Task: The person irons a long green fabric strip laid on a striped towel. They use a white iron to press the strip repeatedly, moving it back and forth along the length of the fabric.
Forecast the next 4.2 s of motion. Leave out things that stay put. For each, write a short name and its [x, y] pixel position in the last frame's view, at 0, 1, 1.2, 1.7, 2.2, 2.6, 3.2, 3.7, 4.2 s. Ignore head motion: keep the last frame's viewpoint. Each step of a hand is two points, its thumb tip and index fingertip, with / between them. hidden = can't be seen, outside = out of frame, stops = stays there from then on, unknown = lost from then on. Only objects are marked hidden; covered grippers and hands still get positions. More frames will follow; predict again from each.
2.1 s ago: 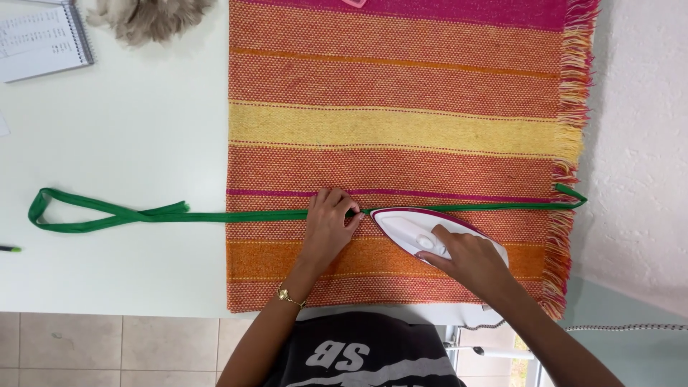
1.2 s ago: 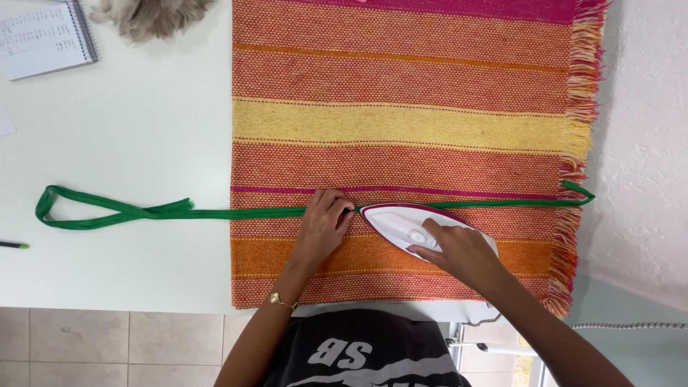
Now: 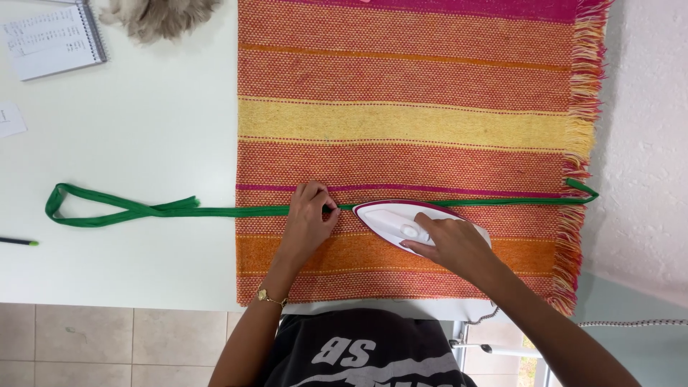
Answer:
white iron with magenta trim: [418, 228] [406, 226] [402, 226] [394, 226] [393, 225] [392, 226] [389, 226] [380, 224] [377, 224]
left hand: [336, 209]/[331, 212] [316, 211]/[313, 211] [316, 210]/[312, 212] [294, 214]/[301, 208] [266, 212]/[276, 209] [292, 216]/[297, 209] [310, 208]/[304, 210] [308, 209]/[302, 210] [288, 209]/[291, 207]
right hand: [407, 242]/[418, 228] [395, 239]/[406, 224] [392, 239]/[403, 225] [383, 240]/[394, 225] [382, 242]/[394, 227] [380, 241]/[392, 227] [378, 241]/[389, 227] [368, 241]/[381, 227] [365, 240]/[378, 226]

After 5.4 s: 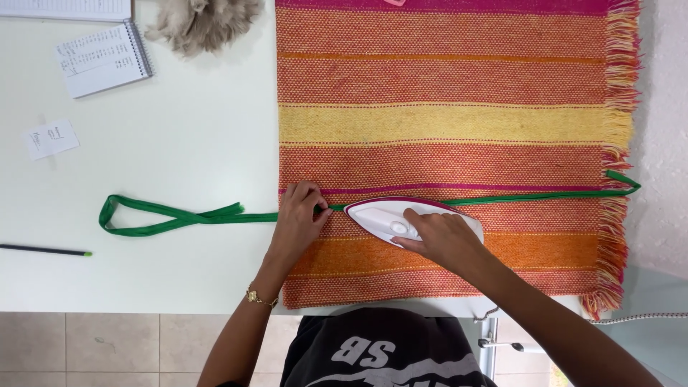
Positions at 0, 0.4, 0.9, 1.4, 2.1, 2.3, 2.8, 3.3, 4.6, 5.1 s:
white iron with magenta trim: [410, 223] [402, 222] [395, 221] [393, 223] [394, 222] [393, 222] [378, 223] [373, 221] [360, 221] [351, 221]
long green fabric strip: [325, 210] [323, 209] [323, 208] [318, 209] [314, 207] [310, 208] [304, 209] [299, 209] [292, 208] [284, 208]
left hand: [328, 210]/[322, 210] [326, 211]/[321, 210] [317, 211]/[315, 211] [301, 215]/[310, 210] [304, 208]/[299, 209] [302, 212]/[297, 211] [301, 213]/[293, 213] [294, 211]/[289, 210] [285, 209]/[280, 212] [283, 212]/[276, 211]
right hand: [398, 238]/[409, 223] [390, 237]/[402, 222] [382, 236]/[394, 222] [380, 237]/[391, 222] [382, 237]/[393, 219] [380, 237]/[393, 220] [368, 237]/[380, 221] [363, 237]/[375, 222] [348, 236]/[360, 220] [338, 234]/[351, 218]

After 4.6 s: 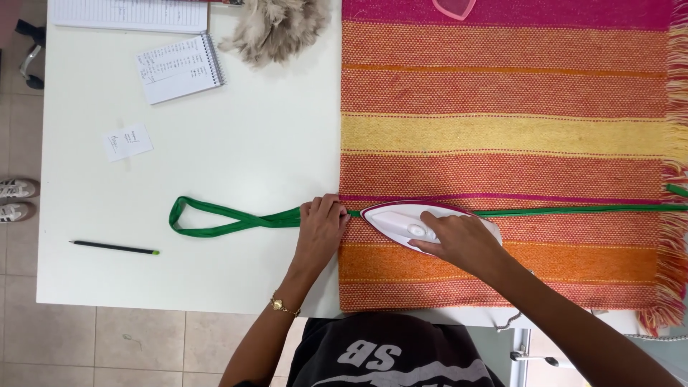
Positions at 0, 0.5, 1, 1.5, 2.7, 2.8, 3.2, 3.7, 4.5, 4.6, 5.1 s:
white iron with magenta trim: [427, 228] [418, 228] [420, 226] [419, 226] [417, 226] [418, 225] [417, 226] [414, 225] [409, 225] stops
long green fabric strip: [354, 214] [347, 214] [341, 213] [343, 214] [339, 215] stops
left hand: [347, 214]/[341, 217] [346, 217]/[340, 216] [323, 210]/[322, 215] [334, 218]/[339, 213] [329, 225]/[324, 222] [329, 224]/[323, 222] [325, 223]/[323, 224] [324, 223]/[323, 221] [340, 219]/[331, 217] [338, 219]/[332, 217] [332, 222]/[330, 219]
right hand: [416, 242]/[425, 227] [406, 241]/[416, 225] [406, 241]/[416, 226] [405, 240]/[415, 224] [405, 239]/[415, 224] [405, 239]/[414, 224] [404, 239]/[414, 224] [401, 238]/[412, 224] [395, 237]/[407, 223] stops

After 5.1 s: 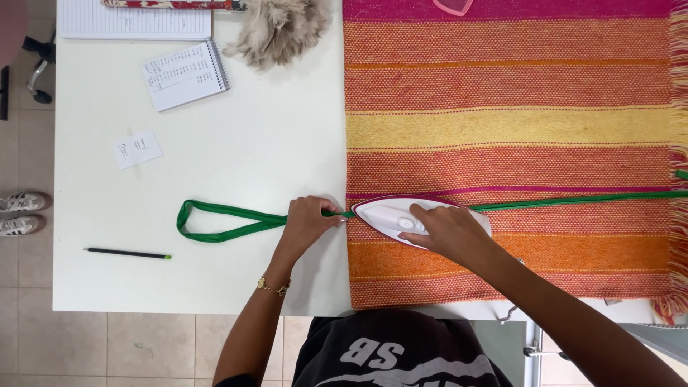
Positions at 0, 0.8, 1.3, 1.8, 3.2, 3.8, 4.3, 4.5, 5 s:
white iron with magenta trim: [417, 221] [392, 234] [385, 229] [405, 250] [428, 272] [428, 272] [425, 267] [457, 274] [549, 250]
long green fabric strip: [345, 214] [341, 215] [339, 215] [348, 216] [478, 208] [451, 209] [468, 207] [463, 206] [437, 207]
left hand: [342, 222]/[340, 218] [340, 219]/[337, 216] [341, 218]/[338, 215] [343, 224]/[339, 219] [317, 209]/[317, 208] [196, 196]/[187, 186] [425, 198]/[432, 197] [420, 196]/[429, 192] [482, 216]/[481, 206]
right hand: [404, 233]/[416, 219] [373, 238]/[394, 230] [367, 229]/[388, 221] [393, 254]/[409, 242] [630, 211]/[635, 213] [606, 217]/[621, 197] [421, 300]/[424, 268] [460, 299]/[467, 270] [559, 265]/[569, 252]

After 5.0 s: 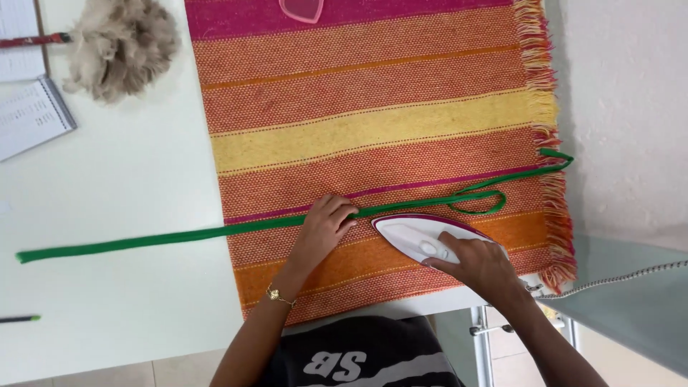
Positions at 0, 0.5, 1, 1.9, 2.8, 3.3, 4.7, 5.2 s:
white iron with magenta trim: [435, 243] [441, 234] [435, 230] [437, 228] [430, 226] [423, 226] [405, 225] [401, 227]
long green fabric strip: [312, 219] [310, 218] [308, 219] [309, 218] [317, 216] [320, 216] [328, 212] [328, 217]
left hand: [358, 222]/[356, 212] [366, 212]/[356, 211] [364, 214]/[358, 213] [363, 214]/[357, 212] [345, 216]/[342, 215] [342, 219]/[341, 216] [326, 215]/[328, 212] [257, 251]/[257, 236]
right hand: [428, 260]/[440, 246] [439, 249]/[451, 237] [435, 245]/[445, 232] [435, 245]/[446, 233] [427, 240]/[438, 228] [419, 240]/[429, 227] [399, 239]/[410, 222] [396, 242]/[410, 228]

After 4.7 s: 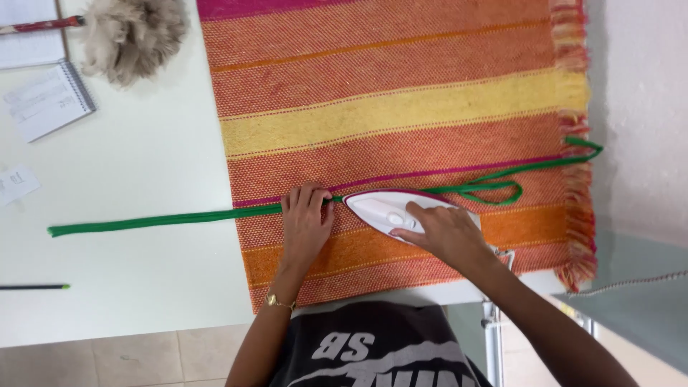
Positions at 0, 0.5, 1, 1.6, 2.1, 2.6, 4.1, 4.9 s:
white iron with magenta trim: [409, 217] [403, 222] [402, 223] [406, 226] [402, 225] [402, 225] [382, 220] [369, 220]
long green fabric strip: [328, 201] [328, 206] [321, 206] [299, 214] [324, 206] [327, 206] [309, 206] [299, 206]
left hand: [327, 204]/[329, 201] [257, 236]/[260, 222] [257, 196]/[268, 210] [247, 204]/[252, 215] [321, 212]/[323, 201] [322, 206]/[317, 205] [300, 204]/[294, 205] [297, 209]/[292, 207]
right hand: [398, 232]/[412, 214] [394, 235]/[411, 220] [395, 235]/[409, 216] [399, 237]/[412, 218] [395, 234]/[408, 217] [392, 235]/[406, 217] [370, 232]/[383, 214] [355, 230]/[369, 214]

